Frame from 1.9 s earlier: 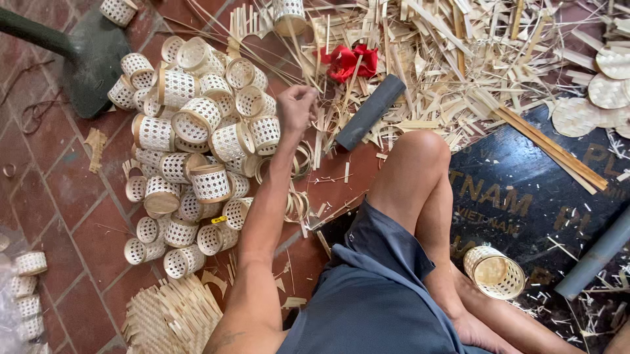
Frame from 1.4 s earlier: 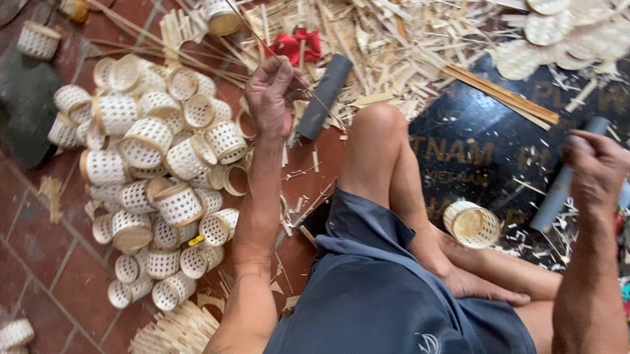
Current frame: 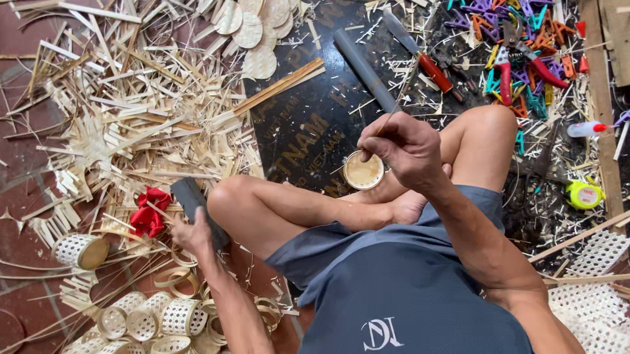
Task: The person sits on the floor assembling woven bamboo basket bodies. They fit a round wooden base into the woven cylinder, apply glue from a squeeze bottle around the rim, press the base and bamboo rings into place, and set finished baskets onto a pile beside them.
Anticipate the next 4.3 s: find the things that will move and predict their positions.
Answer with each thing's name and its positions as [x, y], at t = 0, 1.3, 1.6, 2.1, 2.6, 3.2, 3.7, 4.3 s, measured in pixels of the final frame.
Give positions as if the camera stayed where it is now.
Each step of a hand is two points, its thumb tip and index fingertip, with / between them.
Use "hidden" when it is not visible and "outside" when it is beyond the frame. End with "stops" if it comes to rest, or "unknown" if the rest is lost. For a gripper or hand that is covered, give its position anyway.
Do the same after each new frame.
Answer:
small woven bamboo basket: [363, 170] [363, 170] [363, 170] [371, 173] [374, 198] [416, 221] [414, 215] [404, 219]
long thin bamboo strip: [402, 93] [368, 212] [385, 194] [421, 164] [396, 170] [441, 221] [436, 212] [403, 210]
left hand: [197, 205]/[179, 210] [356, 217]/[350, 217] [360, 190]/[353, 187] [343, 172]/[344, 164] [363, 190]/[361, 179] [405, 256]/[401, 221] [405, 244]/[403, 215] [388, 234]/[392, 210]
right hand: [369, 141]/[372, 137] [388, 223]/[383, 216] [413, 204]/[401, 194] [429, 174]/[424, 166] [410, 179]/[405, 169] [453, 226]/[446, 212] [464, 215]/[442, 205] [431, 213]/[412, 205]

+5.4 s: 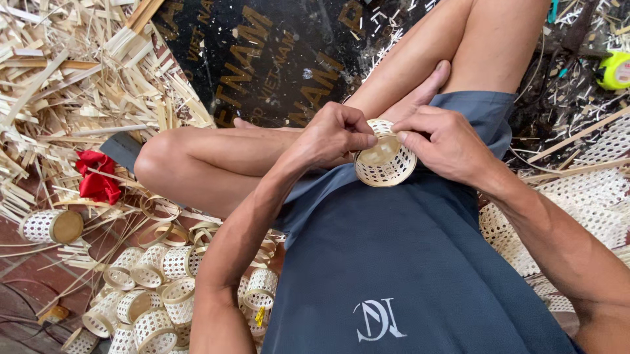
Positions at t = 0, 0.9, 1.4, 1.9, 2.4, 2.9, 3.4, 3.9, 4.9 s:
small woven bamboo basket: [385, 155] [362, 161] [368, 157] [367, 157] [364, 159] [364, 156] [339, 79] [344, 65] [343, 67]
long thin bamboo strip: [388, 134] [480, 129] [511, 125] [492, 95] [491, 114] [504, 131] [348, 24] [320, 36] [320, 39]
left hand: [375, 140]/[369, 142] [345, 154]/[343, 151] [348, 160]/[349, 143] [345, 145]/[349, 141] [345, 137]/[347, 138] [347, 138]/[347, 142] [316, 88]/[317, 82] [327, 80]/[327, 74] [331, 78]/[333, 71]
right hand: [404, 138]/[391, 128] [352, 145]/[348, 139] [368, 135]/[363, 129] [359, 131]/[368, 125] [353, 133]/[360, 124] [378, 129]/[384, 125] [354, 67]/[362, 69] [316, 78]/[322, 72] [306, 57]/[308, 57]

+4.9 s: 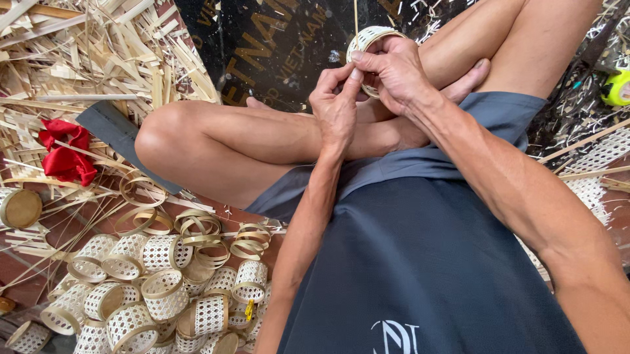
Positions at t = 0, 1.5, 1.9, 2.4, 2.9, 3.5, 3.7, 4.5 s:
small woven bamboo basket: [375, 54] [380, 63] [381, 65] [382, 65] [376, 74] [366, 84] [370, 79] [360, 80]
long thin bamboo strip: [355, 20] [374, 35] [380, 35] [544, 116] [375, 41] [519, 101] [357, 59] [359, 53]
left hand: [358, 65]/[359, 57] [361, 43]/[360, 39] [373, 34]/[369, 29] [374, 40]/[369, 34] [369, 45]/[362, 43] [352, 62]/[347, 64] [350, 67]/[348, 64] [346, 54]/[344, 58]
right hand: [341, 37]/[343, 37] [358, 31]/[360, 29] [370, 27]/[364, 31] [376, 27]/[369, 23] unknown

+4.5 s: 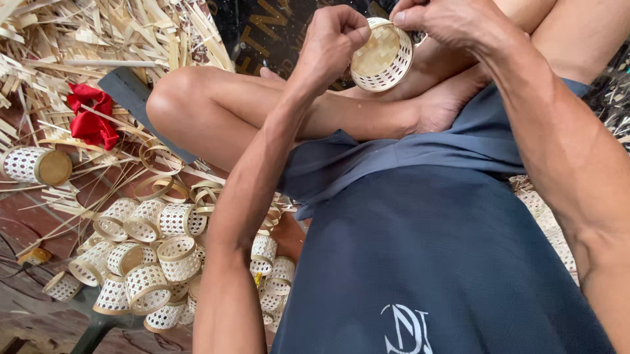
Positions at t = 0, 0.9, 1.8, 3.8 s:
long thin bamboo strip: [382, 25] [363, 25] [381, 25] [393, 19]
left hand: [368, 26]/[366, 30] [357, 34]/[358, 37] [368, 22]/[366, 18] [359, 34]/[359, 29]
right hand: [387, 16]/[384, 16] [335, 34]/[333, 29] [380, 16]/[383, 16] [426, 29]/[427, 18]

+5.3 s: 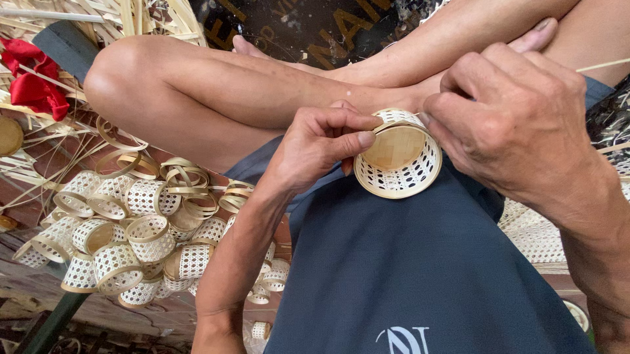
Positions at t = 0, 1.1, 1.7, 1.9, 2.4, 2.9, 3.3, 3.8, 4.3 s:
small woven bamboo basket: [398, 154] [379, 156] [384, 160] [384, 161] [382, 160] [378, 157] [373, 153] stops
long thin bamboo strip: [600, 66] [378, 113] [559, 127] [393, 154] [389, 158] [387, 150] [384, 143] [361, 134] [394, 121]
left hand: [370, 137]/[380, 127] [352, 135]/[364, 127] [368, 149]/[378, 137] [377, 161]/[386, 143] [370, 169]/[377, 152] [361, 161]/[368, 146] [344, 155]/[352, 141] [348, 147]/[352, 141] [360, 127]/[366, 121]
right hand: [430, 113]/[440, 108] [411, 97]/[424, 85] [390, 142]/[400, 135] [407, 153]/[410, 155] [403, 158]/[411, 160] [411, 149]/[412, 152] [416, 147]/[418, 148] [378, 127]/[394, 124] [409, 126]/[410, 112]

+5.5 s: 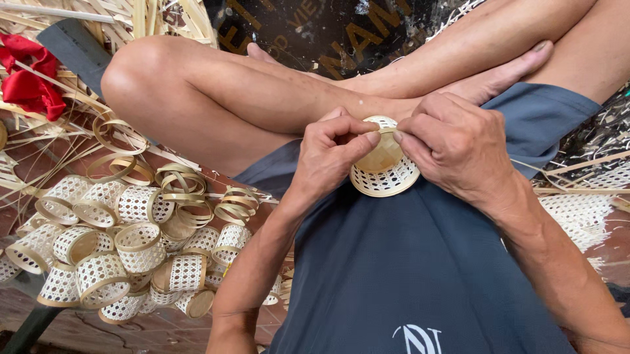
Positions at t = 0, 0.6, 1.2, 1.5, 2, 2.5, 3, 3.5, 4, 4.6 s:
small woven bamboo basket: [384, 157] [376, 168] [380, 159] [378, 160] [381, 159] [382, 164] [382, 159] [394, 152] [388, 45] [385, 29]
long thin bamboo strip: [388, 131] [583, 70] [388, 140] [388, 142] [378, 139] [376, 141] [370, 143] [387, 131] [369, 16] hidden
left hand: [376, 137]/[378, 131] [371, 145]/[375, 138] [369, 148]/[373, 138] [368, 150]/[374, 139] [370, 146]/[368, 139] [371, 145]/[364, 141] [360, 148]/[358, 144] [366, 150]/[364, 145] [363, 24]/[366, 19] [358, 30]/[365, 19]
right hand: [399, 135]/[408, 132] [415, 158]/[406, 141] [396, 23]/[403, 27] [390, 24]/[392, 15] [386, 140]/[385, 137] [386, 140]/[391, 135] [382, 140]/[392, 133] [410, 130]/[420, 123] [375, 15]/[380, 0] outside/[358, 6]

